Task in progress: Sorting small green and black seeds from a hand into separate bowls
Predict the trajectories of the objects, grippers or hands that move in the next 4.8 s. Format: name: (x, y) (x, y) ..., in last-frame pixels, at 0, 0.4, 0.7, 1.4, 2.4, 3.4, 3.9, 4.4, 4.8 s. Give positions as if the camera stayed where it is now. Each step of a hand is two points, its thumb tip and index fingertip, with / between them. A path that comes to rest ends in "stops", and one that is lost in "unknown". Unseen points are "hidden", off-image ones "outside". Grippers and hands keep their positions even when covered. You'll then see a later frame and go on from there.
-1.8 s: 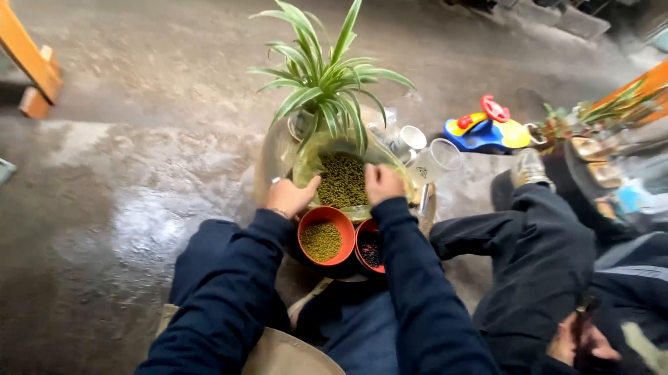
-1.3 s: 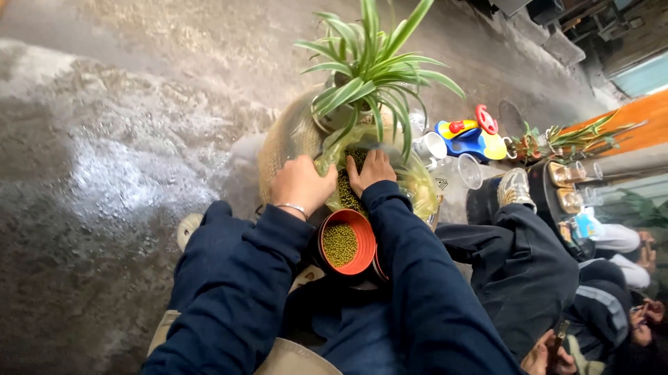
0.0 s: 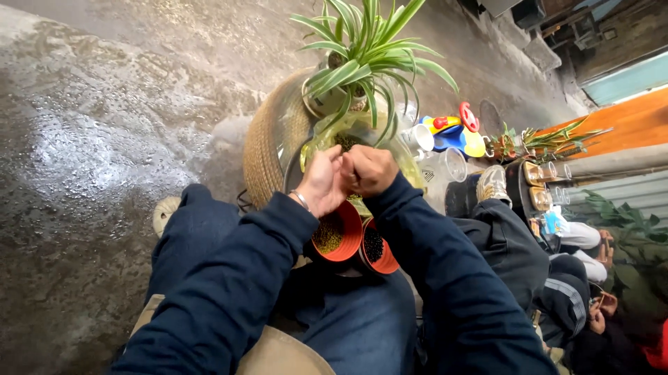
handful of green and black seeds: hidden hidden hidden hidden (350, 189) (347, 238) stops
left hand: (342, 142)/(355, 156) (350, 147)/(357, 162) (363, 151)/(370, 157) (366, 145)/(376, 148) (348, 168)/(368, 157) (345, 213)/(362, 204) stops
right hand: (343, 160)/(354, 172) (345, 167)/(352, 173) (360, 163)/(363, 170) (380, 156)/(363, 155) (404, 209)/(400, 204) (363, 231)/(367, 224) (360, 233)/(365, 225) (368, 225)/(369, 219) (366, 226)/(369, 218)

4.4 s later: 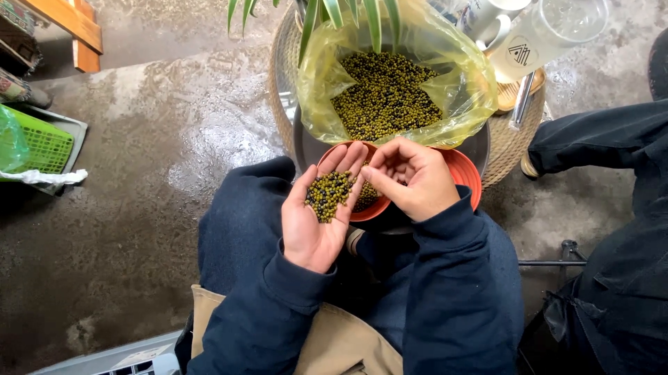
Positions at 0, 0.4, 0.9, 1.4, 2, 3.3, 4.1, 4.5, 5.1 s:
handful of green and black seeds: (330, 194) (330, 195) (331, 195) (331, 195) (331, 195) (326, 193) (319, 185) (327, 195) (322, 194)
right hand: (363, 171)/(368, 161) (358, 173)/(366, 160) (355, 180)/(364, 164) (359, 171)/(365, 160) (357, 177)/(366, 161) (356, 188)/(358, 183) (454, 169)/(454, 166) (469, 167)/(473, 164) (472, 168)/(479, 162)

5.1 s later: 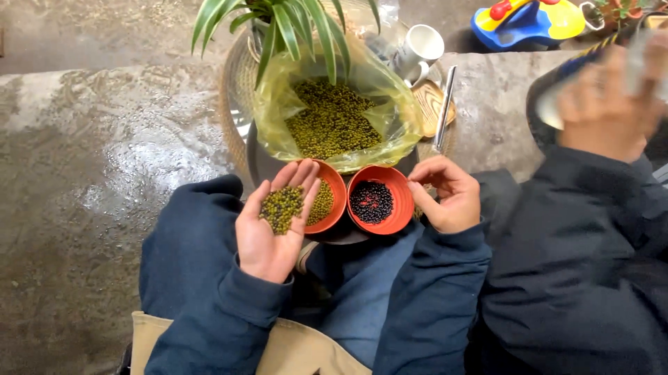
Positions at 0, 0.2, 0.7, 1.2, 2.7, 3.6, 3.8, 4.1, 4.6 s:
handful of green and black seeds: (282, 207) (278, 205) (264, 198) (282, 187) (276, 181) (279, 184) (278, 184) stops
left hand: (269, 182)/(295, 163) (264, 180)/(291, 161) (244, 174)/(267, 151) (263, 163)/(286, 141) (257, 160)/(279, 134) (261, 160)/(286, 138) (259, 160)/(284, 137) (254, 158)/(278, 135) (253, 161)/(277, 136)
right hand: (409, 182)/(414, 178) (397, 186)/(405, 180) (347, 200)/(357, 199) (309, 191)/(308, 180) (292, 190)/(289, 188) (292, 198)/(309, 188) (295, 192)/(307, 185) (310, 193)/(308, 185) (288, 193)/(292, 189)

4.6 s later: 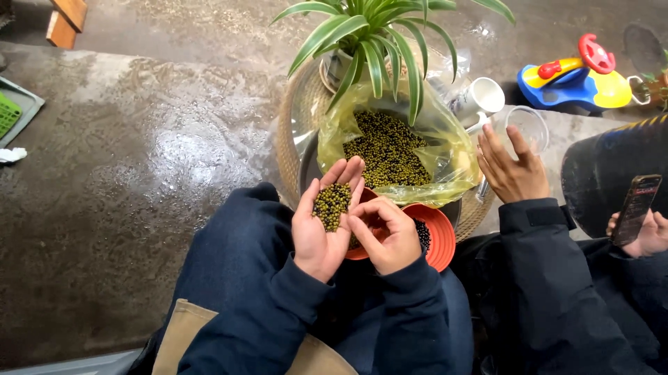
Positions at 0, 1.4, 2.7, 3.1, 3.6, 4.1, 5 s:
handful of green and black seeds: (331, 205) (343, 211) (352, 218) stops
left hand: (317, 179)/(344, 160) (334, 185)/(357, 168) (341, 191)/(368, 174) (341, 190)/(367, 173) (343, 193)/(367, 175) (347, 197)/(370, 179) (342, 195)/(363, 178)
right hand: (345, 217)/(349, 214) (366, 216)/(367, 206) (386, 216)/(387, 206) (389, 211)/(390, 201) (376, 210)/(378, 202) (373, 211)/(377, 207) (441, 230)/(445, 230)

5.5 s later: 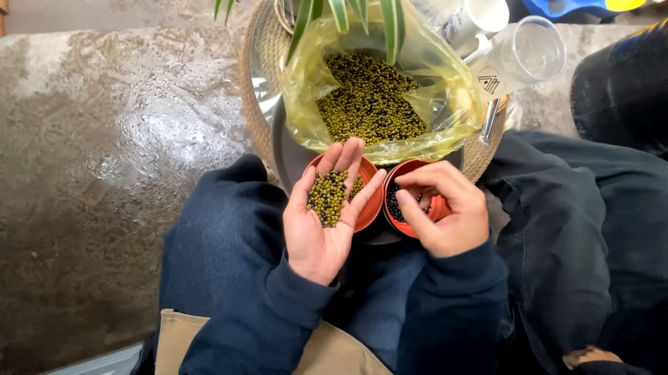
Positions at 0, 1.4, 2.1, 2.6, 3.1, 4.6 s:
handful of green and black seeds: (328, 197) (318, 189) (278, 183) (314, 194) (326, 199) (348, 216)
left hand: (314, 168)/(337, 144) (312, 173)/(330, 137) (260, 156)/(277, 128) (299, 167)/(327, 141) (317, 171)/(344, 145) (342, 173)/(378, 158)
right hand: (396, 191)/(397, 178) (401, 185)/(400, 179) (372, 188)/(364, 184) (339, 186)/(338, 177) (372, 190)/(373, 184) (351, 189)/(343, 179)

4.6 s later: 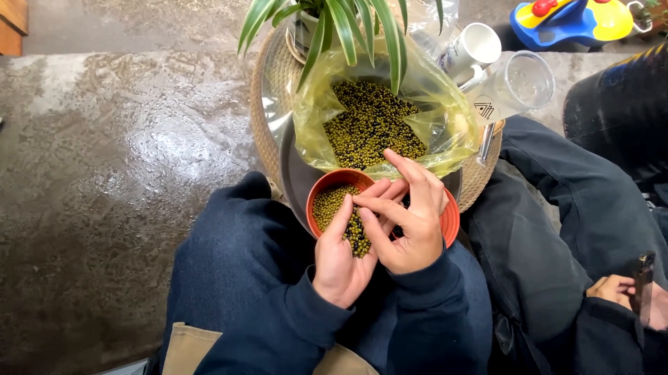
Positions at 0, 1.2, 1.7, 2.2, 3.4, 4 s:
handful of green and black seeds: (357, 234) (331, 213) stops
left hand: (352, 193)/(386, 179) (318, 185)/(346, 163) (315, 183)/(342, 161) stops
right hand: (362, 208)/(354, 199) (494, 216)/(495, 210) (354, 211)/(357, 199) (372, 202)/(363, 197) (367, 219)/(355, 214) (357, 222)/(349, 213)

